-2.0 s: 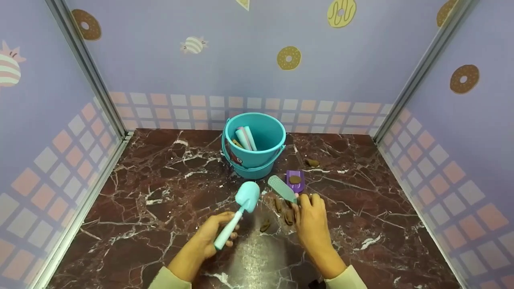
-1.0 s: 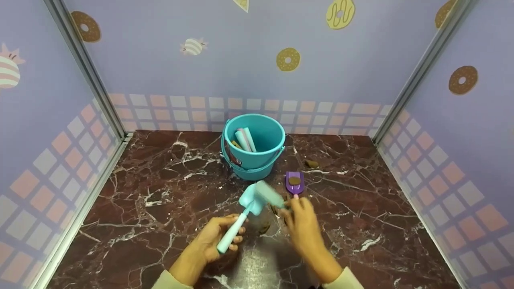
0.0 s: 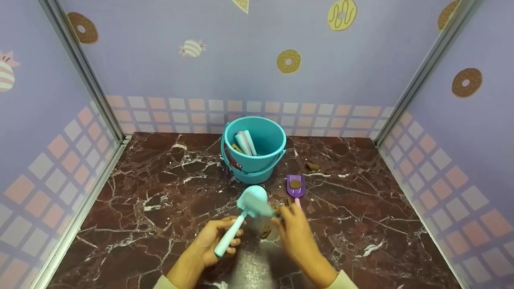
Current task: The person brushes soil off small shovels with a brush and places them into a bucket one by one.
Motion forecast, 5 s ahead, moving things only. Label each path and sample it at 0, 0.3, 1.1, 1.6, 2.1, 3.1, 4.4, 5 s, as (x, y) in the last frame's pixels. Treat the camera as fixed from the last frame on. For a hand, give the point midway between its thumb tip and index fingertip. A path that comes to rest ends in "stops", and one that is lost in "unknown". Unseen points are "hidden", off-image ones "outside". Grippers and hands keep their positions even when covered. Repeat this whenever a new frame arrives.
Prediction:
light blue toy shovel: (243, 217) (241, 218) (243, 214) (247, 155) (252, 148) (250, 141) hidden hidden
mint green brush: (263, 208) (275, 193) (286, 190) (288, 197) (292, 200) stops
left hand: (236, 218) (236, 219) (237, 215) (239, 155) (239, 144) (253, 147) (296, 216) unknown
right hand: (271, 212) (281, 202) (293, 199) (296, 205) (299, 208) stops

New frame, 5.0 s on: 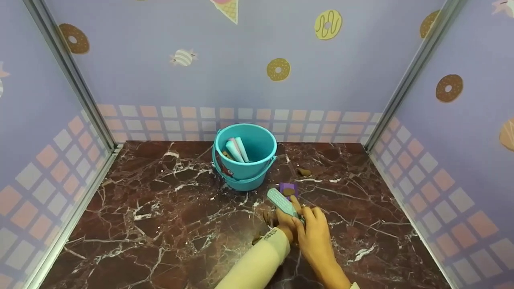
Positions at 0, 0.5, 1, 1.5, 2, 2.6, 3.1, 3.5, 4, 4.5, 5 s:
purple toy shovel with pink handle: (294, 197) (298, 195) (241, 212) (237, 216) (238, 217) (238, 220) (238, 222) (238, 218) (236, 222) stops
mint green brush: (284, 204) (298, 199) (283, 205) (264, 213) (256, 215) (267, 204) (265, 209) (251, 218) (282, 201) (256, 218) (269, 203)
brown soil clump: (288, 191) (301, 189) (255, 205) hidden hidden (254, 208) (257, 206) (259, 204) (268, 183) (277, 165) (277, 165)
right hand: (293, 212) (306, 209) (289, 214) (275, 221) (269, 220) (274, 214) (273, 218) (264, 224) (288, 209) (268, 221) (277, 211)

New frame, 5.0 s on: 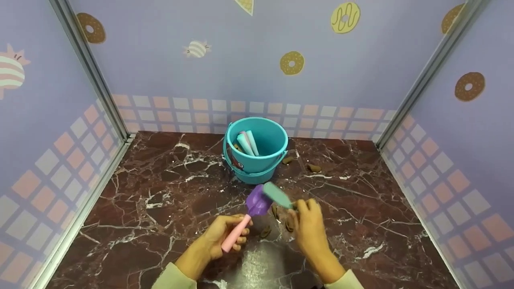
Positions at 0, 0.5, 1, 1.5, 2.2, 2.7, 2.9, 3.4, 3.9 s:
purple toy shovel with pink handle: (248, 216) (248, 217) (248, 218) (246, 211) (250, 151) (258, 146) (257, 150) (251, 148) (244, 147)
mint green brush: (279, 197) (279, 197) (270, 206) (291, 195) (293, 199) (292, 200) (294, 200) (295, 202) (317, 206)
left hand: (245, 218) (244, 219) (244, 219) (242, 211) (246, 151) (245, 143) (246, 143) (246, 138) (230, 172)
right hand: (287, 205) (285, 206) (279, 214) (298, 204) (301, 208) (300, 208) (301, 209) (303, 211) (321, 213)

